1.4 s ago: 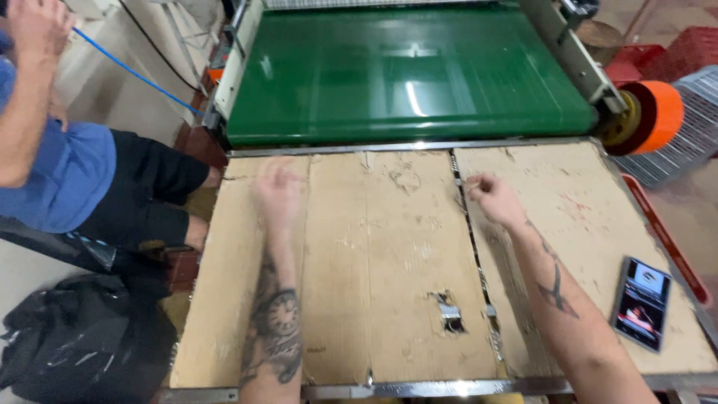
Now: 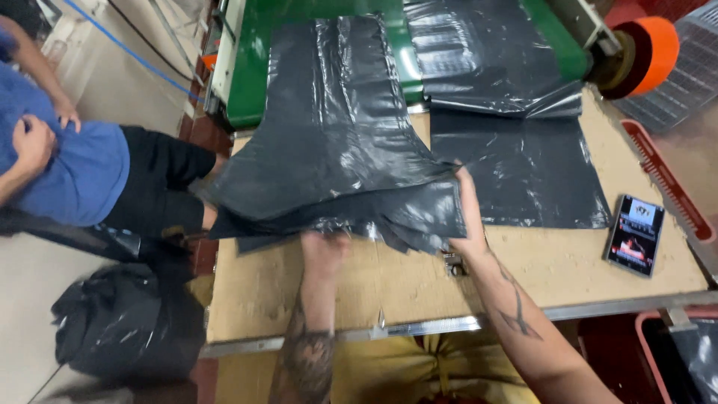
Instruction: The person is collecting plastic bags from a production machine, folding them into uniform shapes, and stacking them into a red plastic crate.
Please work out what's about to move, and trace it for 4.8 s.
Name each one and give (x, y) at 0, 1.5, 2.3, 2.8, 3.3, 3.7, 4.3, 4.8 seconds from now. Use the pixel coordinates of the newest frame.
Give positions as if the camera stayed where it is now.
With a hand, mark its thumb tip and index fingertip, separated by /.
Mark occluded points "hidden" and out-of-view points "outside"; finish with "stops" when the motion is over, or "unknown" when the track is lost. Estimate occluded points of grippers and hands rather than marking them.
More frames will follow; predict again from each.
black plastic bag bundle: (334, 151) (369, 235) (385, 228) (419, 225) (354, 241) (346, 237) stops
black plastic bag bundle: (505, 118) (505, 118) (505, 118) (505, 118) (505, 118) (549, 145) (651, 235) (512, 191)
left hand: (325, 225)/(332, 221) (282, 252)/(292, 258) (337, 263)/(325, 279) (445, 261)/(453, 243) (383, 218)/(365, 202) (487, 207)/(481, 209) (475, 375)/(479, 370) (441, 128)/(427, 125)
right hand: (438, 237)/(450, 166) (455, 217)/(438, 212) (334, 202)/(353, 189) (385, 216)/(368, 200) (478, 257)/(477, 251) (542, 211)/(515, 215) outside (571, 160)/(580, 160)

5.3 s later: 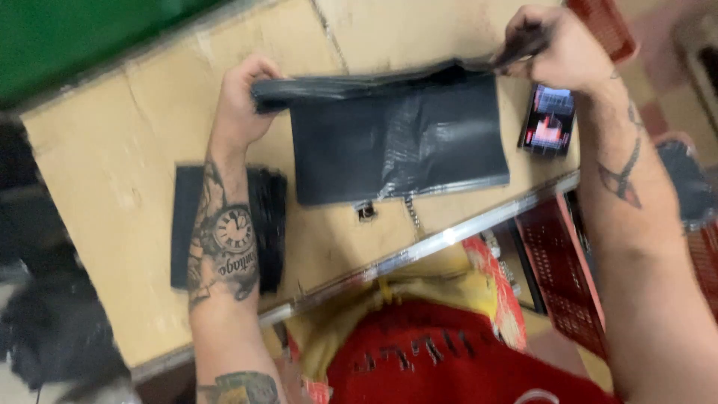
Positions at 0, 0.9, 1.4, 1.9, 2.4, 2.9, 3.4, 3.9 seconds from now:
black plastic bag bundle: (395, 123) (404, 128) (424, 153) (421, 152) (236, 225) (276, 235) (272, 240) (269, 240)
left hand: (296, 100)/(277, 86) (345, 187)/(304, 183) (481, 232)/(465, 186) (390, 197)/(351, 166) (171, 286)/(160, 280) (238, 254)/(206, 233) (266, 272)/(201, 249) (245, 254)/(191, 232)
right hand: (490, 85)/(485, 59) (328, 116)/(358, 74) (506, 101)/(494, 81) (425, 125)/(421, 110) (224, 202)/(216, 177) (267, 216)/(241, 196) (239, 257)/(231, 189) (252, 246)/(238, 181)

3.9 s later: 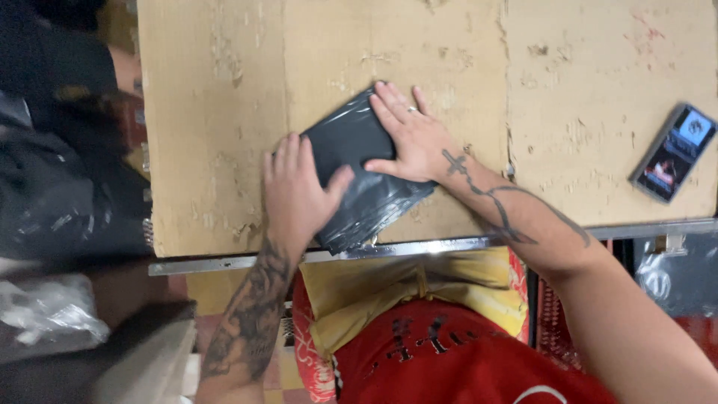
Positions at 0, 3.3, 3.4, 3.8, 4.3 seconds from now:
black plastic bag bundle: (357, 171) (681, 258) stops
right hand: (365, 167)/(371, 93) (493, 54)/(502, 55) (492, 55)/(498, 56) (508, 31)/(513, 24) (471, 70)/(493, 56)

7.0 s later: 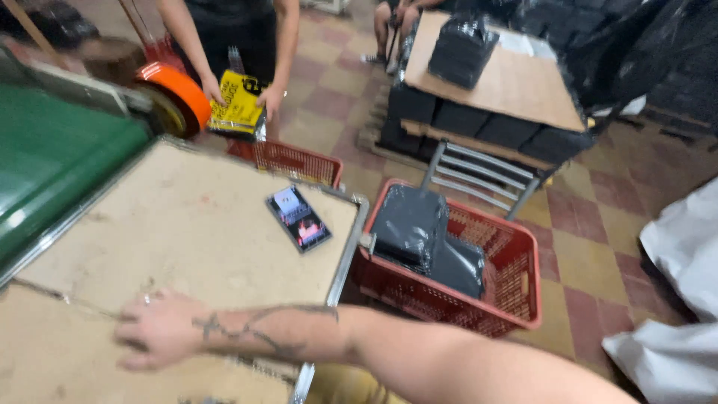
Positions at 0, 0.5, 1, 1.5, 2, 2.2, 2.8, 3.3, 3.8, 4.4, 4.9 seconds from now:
black plastic bag bundle: hidden hidden hidden hidden outside (0, 196) (124, 302) (201, 319) (186, 299) (213, 326) (209, 329)
right hand: (122, 365)/(128, 341) (122, 366)/(138, 340) (121, 381)/(145, 355) (34, 258)/(44, 261) (47, 220)/(49, 236) (57, 215)/(53, 226) (240, 386)/(211, 288) (288, 240)/(273, 241) (194, 216)/(204, 210) (307, 251)/(282, 276) (212, 294)/(220, 249)

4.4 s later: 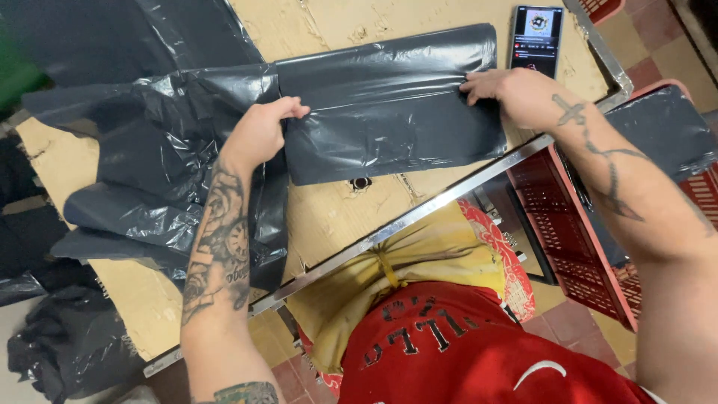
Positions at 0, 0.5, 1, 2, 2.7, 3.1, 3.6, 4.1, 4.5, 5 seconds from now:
black plastic bag bundle: (390, 107) (385, 106) (430, 110) (442, 111) (442, 100) stops
black plastic bag bundle: (157, 146) (157, 146) (157, 146) (179, 182) (246, 261) (230, 301) (229, 163) (227, 149) (216, 179) (228, 179)
left hand: (274, 125)/(300, 103) (327, 126)/(295, 104) (387, 140)/(388, 130) (243, 225)/(231, 226) (251, 317)/(190, 334) outside/(255, 402) (152, 182)/(165, 199) (141, 152)/(136, 141) (163, 208)/(178, 206) (238, 174)/(193, 161)
right hand: (516, 98)/(471, 105) (405, 77)/(439, 32) (380, 53)/(381, 37) (379, 112)/(365, 85) (356, 226)/(350, 184) (412, 233)/(406, 221) (302, 89)/(319, 100) (249, 59)/(251, 45) (294, 114)/(300, 117) (256, 155)/(243, 111)

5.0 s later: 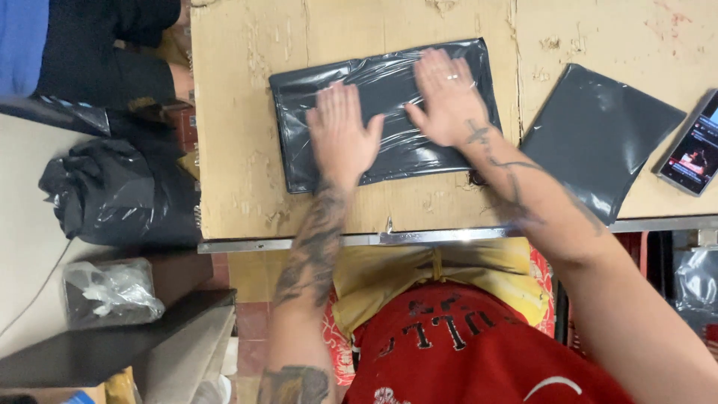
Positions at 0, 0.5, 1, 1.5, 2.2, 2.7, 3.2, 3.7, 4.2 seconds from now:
black plastic bag bundle: (385, 116) (389, 125) (432, 128) (423, 134) (620, 152) (601, 152) (475, 151) (493, 162) (572, 195)
left hand: (381, 116)/(348, 84) (317, 167)/(308, 171) (475, 184)/(459, 149) (407, 169)/(376, 148) (538, 181)/(504, 181) (474, 164)/(466, 148) (466, 197)/(431, 134) (430, 184)/(400, 134) (481, 165)/(468, 138)
right hand: (406, 107)/(417, 61) (319, 96)/(355, 58) (463, 76)/(452, 58) (427, 102)/(422, 51) (618, 125)/(641, 96) (616, 146)/(626, 107) (447, 163)/(443, 117) (450, 165)/(473, 95) (569, 208)/(587, 157)

